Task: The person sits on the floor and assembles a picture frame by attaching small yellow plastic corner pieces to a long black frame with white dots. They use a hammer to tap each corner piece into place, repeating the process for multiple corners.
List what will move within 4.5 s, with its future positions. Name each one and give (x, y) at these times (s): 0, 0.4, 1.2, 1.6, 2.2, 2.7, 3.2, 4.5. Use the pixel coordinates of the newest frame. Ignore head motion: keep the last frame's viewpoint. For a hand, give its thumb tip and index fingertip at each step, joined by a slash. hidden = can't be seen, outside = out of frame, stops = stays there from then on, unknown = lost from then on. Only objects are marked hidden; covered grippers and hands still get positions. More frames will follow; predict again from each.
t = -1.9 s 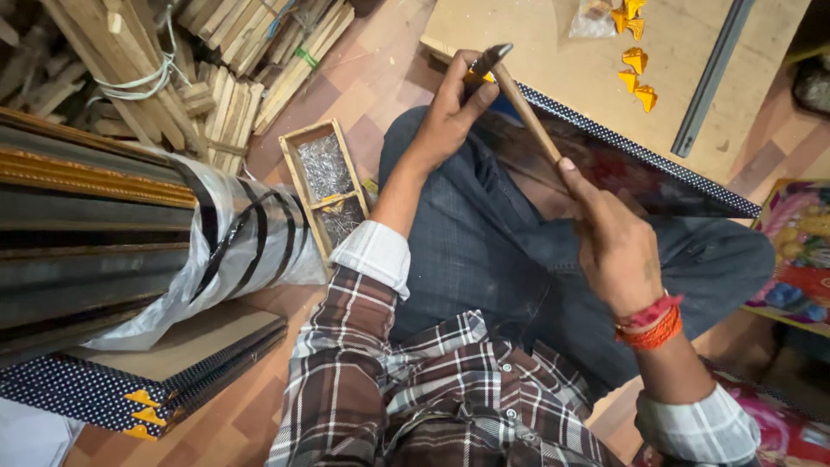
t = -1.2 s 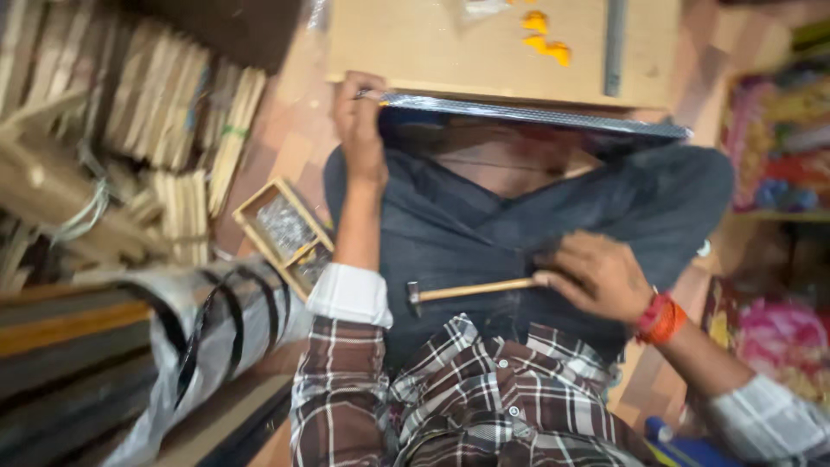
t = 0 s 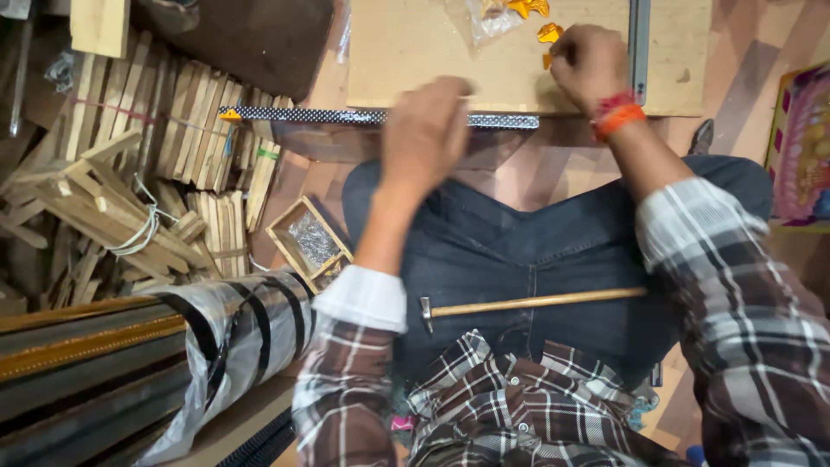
yellow plastic corner piece: (547, 61) (525, 104) (516, 112) (519, 113) (517, 120) (524, 117) (520, 116) (540, 124)
left hand: (462, 108)/(463, 89) (512, 113)/(521, 72) (518, 125)/(517, 75) (523, 141)/(518, 86) (511, 130)/(522, 92) (372, 144)/(361, 122) (325, 230)/(322, 223) (503, 131)/(508, 119)
right hand: (550, 53)/(553, 38) (543, 101)/(543, 83) (529, 110)/(531, 99) (527, 115)/(538, 96) (528, 115)/(535, 109) (537, 120)/(542, 108) (536, 121)/(541, 113) (531, 313)/(510, 279)

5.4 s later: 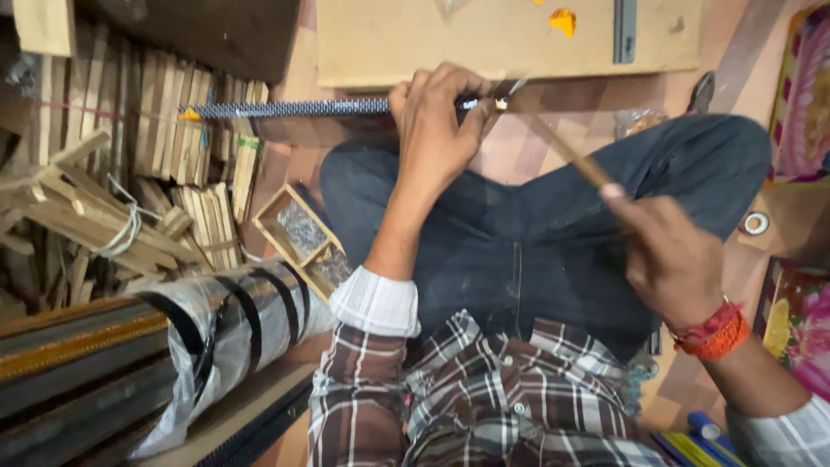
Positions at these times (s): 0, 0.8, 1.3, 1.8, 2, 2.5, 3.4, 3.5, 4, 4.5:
small hammer with wooden handle: (577, 158) (631, 138) (570, 141) (580, 161) (577, 170) (672, 104) (385, 38) (388, 35) (393, 33) (390, 41)
black picture frame with white dots: (344, 123) (344, 120) (342, 118) (343, 118) (341, 116) (508, 71) (551, 136) (555, 138) (560, 131) (561, 142)
yellow plastic corner piece: (499, 104) (491, 99) (488, 100) (490, 96) (490, 96) (314, 29) (368, 97) (369, 90) (374, 86) (385, 97)
left hand: (491, 106)/(487, 95) (491, 109)/(476, 60) (486, 110)/(475, 63) (500, 110)/(486, 85) (503, 109)/(487, 85) (341, 38)/(330, 20) (304, 196)/(304, 196) (323, 215)/(322, 207) (307, 200)/(303, 202) (381, 100)/(379, 90)
right hand: (642, 230)/(620, 194) (667, 217)/(667, 181) (637, 226)/(611, 181) (623, 230)/(614, 194) (609, 242)/(608, 202) (619, 196)/(641, 150) (395, 105)/(426, 96) (395, 101)/(426, 91) (406, 96)/(430, 85) (398, 110)/(426, 98)

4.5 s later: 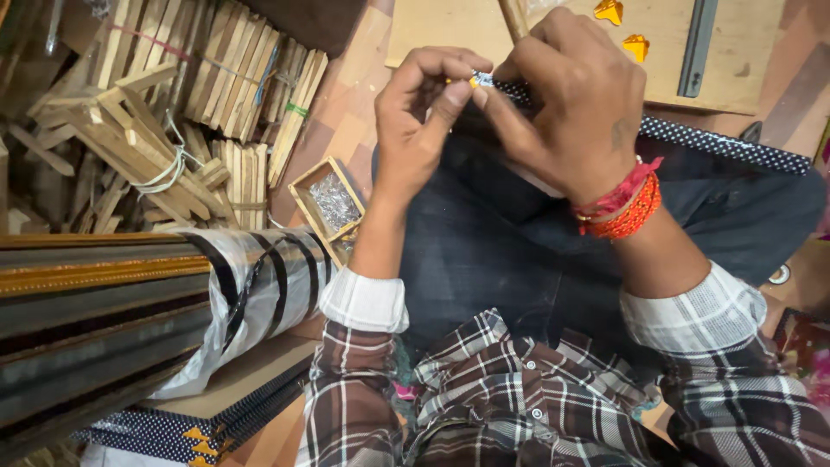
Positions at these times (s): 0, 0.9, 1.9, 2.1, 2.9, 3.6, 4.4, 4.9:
small hammer with wooden handle: (515, 21) (623, 142) (646, 126) (689, 98) (616, 114) (564, 297) stops
black picture frame with white dots: (642, 153) (621, 139) (620, 125) (627, 124) (622, 124) (463, 116) (462, 75) (468, 79)
yellow plastic corner piece: (472, 82) (463, 82) (479, 67) (479, 69) (475, 69) (308, 51) (330, 12) (332, 16)
yellow plastic corner piece: (635, 47) (635, 47) (635, 47) (635, 47) (635, 47) (635, 47) (652, 39) (677, 55)
left hand: (466, 84)/(465, 74) (472, 85)/(473, 67) (492, 84)/(455, 57) (491, 85)/(454, 55) (486, 85)/(448, 54) (405, 65)/(412, 27) (618, 120)/(626, 97) (621, 75)/(640, 34)
right hand: (484, 96)/(516, 88) (698, 236)/(680, 189) (738, 218)/(709, 162) (753, 209)/(739, 165) (718, 217)/(701, 179) (627, 75)/(633, 48) (659, 39)/(661, 20) (662, 69)/(675, 58)

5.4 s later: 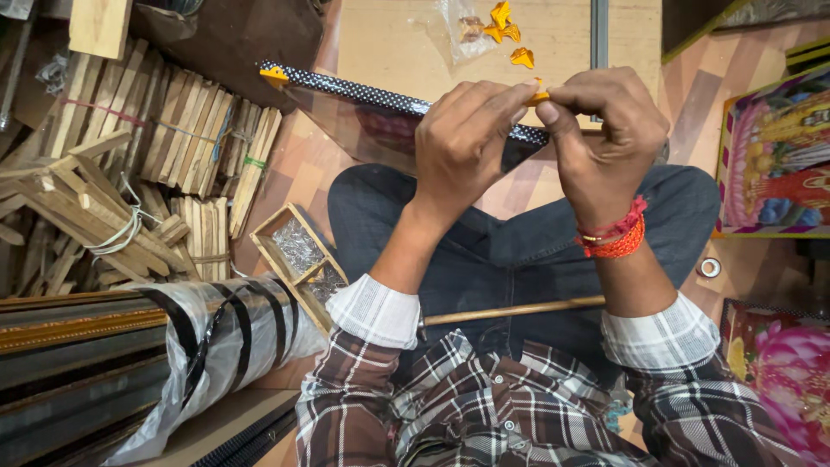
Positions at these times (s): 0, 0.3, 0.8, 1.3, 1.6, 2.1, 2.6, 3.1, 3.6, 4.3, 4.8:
small hammer with wooden handle: (519, 309) (519, 309) (519, 309) (519, 309) (519, 309) (519, 309) (519, 309) (526, 277) (546, 227) (617, 179) (618, 190)
black picture frame with white dots: (399, 117) (398, 116) (396, 122) (419, 112) (417, 114) (420, 115) (403, 110) (401, 106) (402, 107) stops
yellow plastic corner piece: (274, 74) (274, 74) (272, 70) (278, 44) (278, 46) (277, 49) (276, 56) (281, 53) (283, 55) (275, 61) (276, 59)
yellow plastic corner piece: (538, 97) (535, 108) (544, 129) (528, 105) (529, 105) (530, 114) (567, 118) (586, 119) (590, 120) (574, 134) (562, 132)
left hand: (521, 110)/(530, 82) (512, 114)/(531, 87) (509, 102)/(528, 63) (287, 221)/(281, 214) (307, 240)/(307, 234) (389, 167)/(389, 155) (527, 128)/(528, 114) (521, 131)/(518, 119) (518, 133)/(515, 119) (520, 137)/(517, 121) (515, 143)/(521, 94)
right hand: (545, 100)/(559, 99) (534, 112)/(553, 105) (559, 129)/(577, 123) (550, 116)/(562, 109) (550, 114)/(567, 113) (555, 121)/(556, 120) (547, 148)/(553, 131) (560, 305)/(545, 273) (542, 282)/(546, 250) (668, 255)/(659, 214) (667, 262)/(672, 233)

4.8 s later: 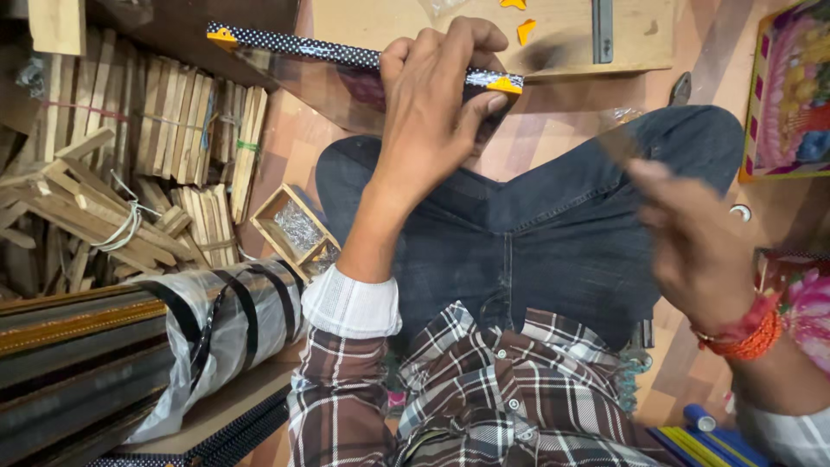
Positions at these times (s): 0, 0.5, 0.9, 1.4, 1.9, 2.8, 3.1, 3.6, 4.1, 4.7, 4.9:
small hammer with wooden handle: (616, 140) (739, 125) (589, 118) (612, 128) (647, 131) (365, 45) (373, 50) (376, 52) (379, 57) (434, 127) (453, 118)
black picture frame with white dots: (363, 78) (363, 77) (362, 77) (367, 73) (348, 59) (528, 118) (520, 116) (522, 119) (528, 120) (526, 115) (527, 112)
yellow plastic corner piece: (222, 35) (219, 34) (219, 31) (221, 27) (204, 31) hidden hidden hidden hidden hidden hidden
yellow plastic corner piece: (504, 86) (504, 87) (503, 85) (507, 83) (485, 45) (368, 103) stops
left hand: (497, 98)/(495, 42) (497, 96)/(485, 30) (496, 95)/(484, 26) (525, 102)/(502, 65) (504, 66)/(477, 31) (367, 113)/(358, 107) (314, 217)/(314, 212) (307, 202)/(305, 199) (366, 102)/(365, 97) (370, 101)/(365, 93) (372, 102)/(371, 94)
right hand: (676, 215)/(678, 184) (709, 202)/(703, 159) (664, 210)/(633, 160) (665, 209)/(654, 162) (651, 227)/(670, 175) (372, 112)/(389, 98) (375, 108)/(396, 101) (383, 108)/(402, 101) (382, 108)/(400, 102) (514, 174)/(477, 145) (522, 170)/(488, 141)

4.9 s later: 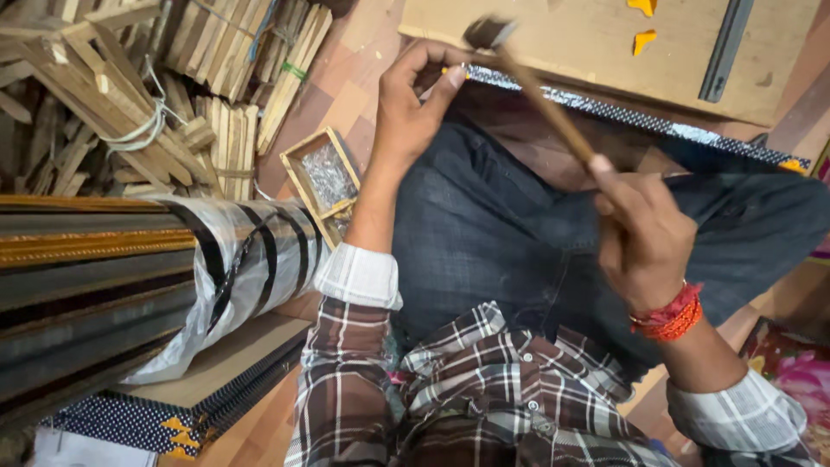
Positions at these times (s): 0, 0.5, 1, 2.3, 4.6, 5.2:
small hammer with wooden handle: (558, 119) (548, 114) (618, 104) (555, 283) stops
black picture frame with white dots: (622, 134) (618, 130) (617, 121) (603, 120) outside (810, 429)
left hand: (459, 71)/(459, 62) (460, 67)/(436, 28) (477, 73)/(466, 50) (445, 53)/(433, 30) (436, 80)/(434, 50) (444, 82)/(445, 55)
right hand: (604, 194)/(591, 156) (603, 202)/(589, 161) (621, 185)/(618, 151) (668, 242)/(683, 231) outside outside

